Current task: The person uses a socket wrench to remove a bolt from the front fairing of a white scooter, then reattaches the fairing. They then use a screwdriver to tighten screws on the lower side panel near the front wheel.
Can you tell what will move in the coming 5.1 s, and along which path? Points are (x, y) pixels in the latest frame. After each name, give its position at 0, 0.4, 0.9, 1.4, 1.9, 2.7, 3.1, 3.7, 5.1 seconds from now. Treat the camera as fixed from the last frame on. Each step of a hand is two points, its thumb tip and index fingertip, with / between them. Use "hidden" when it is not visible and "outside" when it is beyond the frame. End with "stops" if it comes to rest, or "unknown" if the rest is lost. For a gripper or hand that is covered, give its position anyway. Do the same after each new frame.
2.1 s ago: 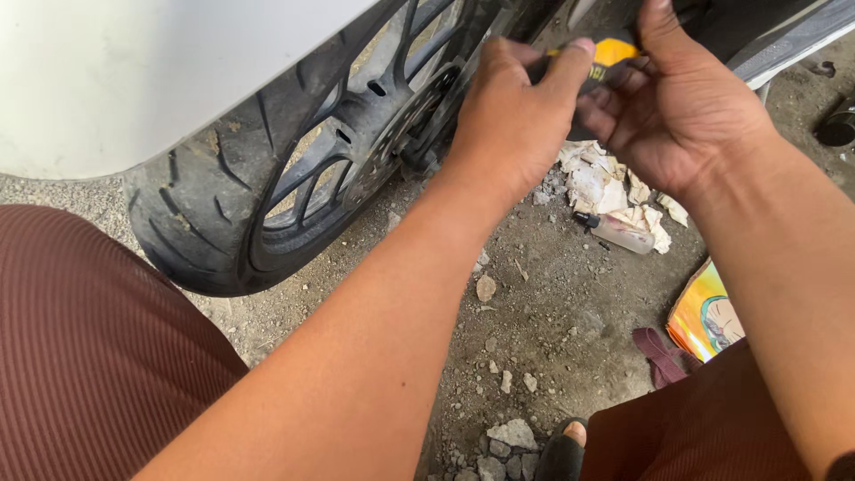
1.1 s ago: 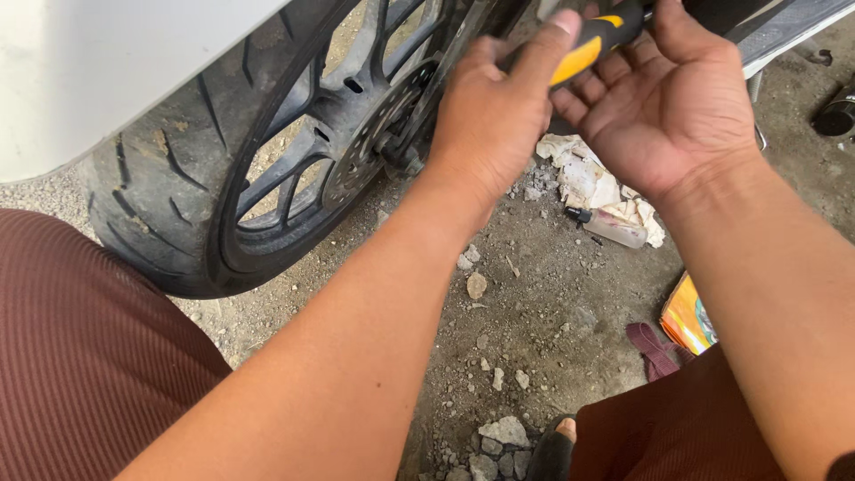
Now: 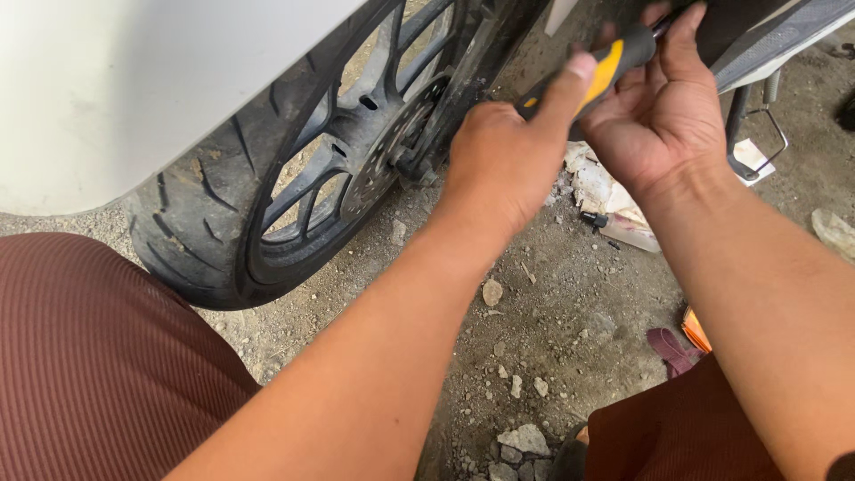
black and yellow screwdriver: (604, 67) (588, 76) (604, 78) (600, 90) (594, 85) (592, 79) (594, 78) (586, 90) (556, 85)
left hand: (597, 58)/(550, 147) (605, 111)/(533, 82) (573, 54)/(571, 133) (566, 84)/(545, 114) (559, 81)/(543, 116) (533, 45)/(542, 138) (586, 91)/(511, 97) (517, 77)/(535, 164) (549, 125)/(505, 112)
right hand: (708, 3)/(660, 18) (693, 12)/(677, 6) (708, 27)/(690, 11) (703, 39)/(682, 28) (699, 32)/(673, 24) (692, 38)/(668, 29) (700, 44)/(682, 31) (688, 40)/(669, 30) (639, 13)/(611, 7)

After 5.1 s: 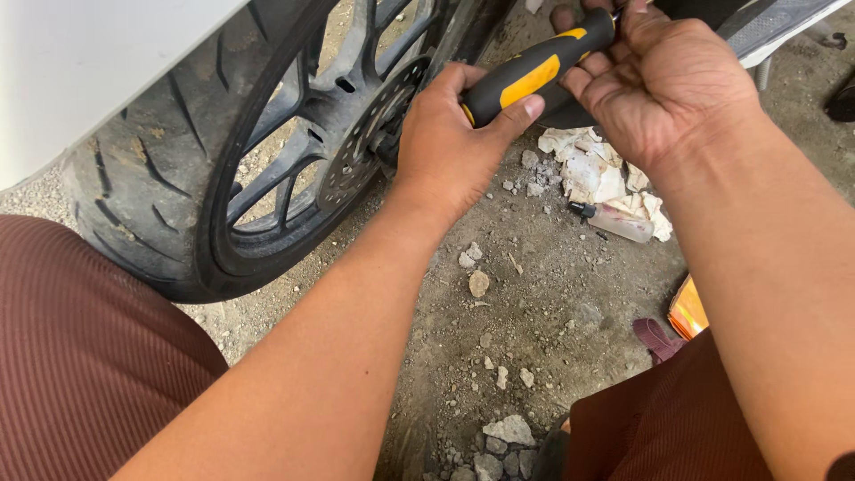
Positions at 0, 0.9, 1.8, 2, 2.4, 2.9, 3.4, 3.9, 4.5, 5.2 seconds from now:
black and yellow screwdriver: (548, 63) (561, 54) (573, 47) (563, 50) (593, 68) (615, 188) (619, 194) (617, 173) (620, 158) (655, 134)
left hand: (540, 106)/(494, 92) (530, 73)/(510, 129) (558, 31)/(509, 79) (499, 36)/(530, 120) (554, 48)/(533, 131) outside outside outside outside (519, 27)/(540, 10)
right hand: outside outside outside/(636, 4) outside outside (551, 91)/(565, 136) (540, 89)/(561, 137) (543, 66)/(561, 113) (551, 49)/(563, 97) (584, 39)/(592, 83)

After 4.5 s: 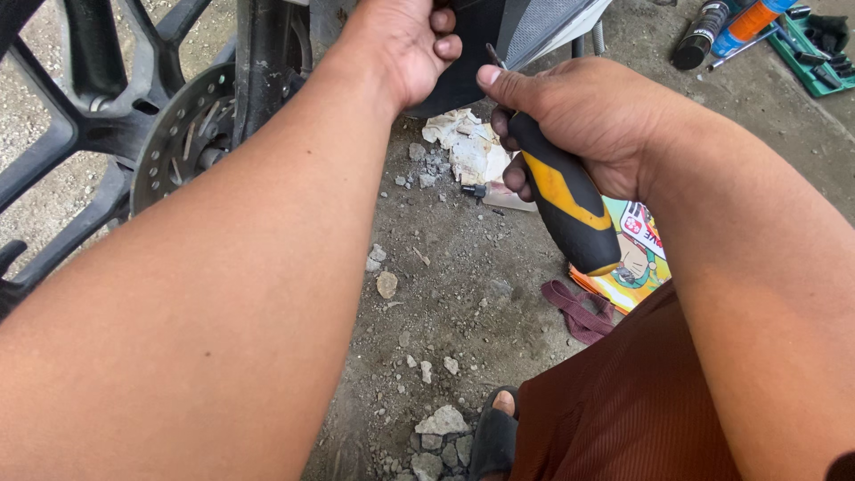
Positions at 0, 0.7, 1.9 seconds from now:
black and yellow screwdriver: (556, 184) (588, 160) (556, 137)
left hand: outside (453, 57)/(474, 42) (524, 70)/(573, 68)
right hand: (481, 78)/(498, 125) (515, 69)/(526, 111) (555, 120)/(552, 108)

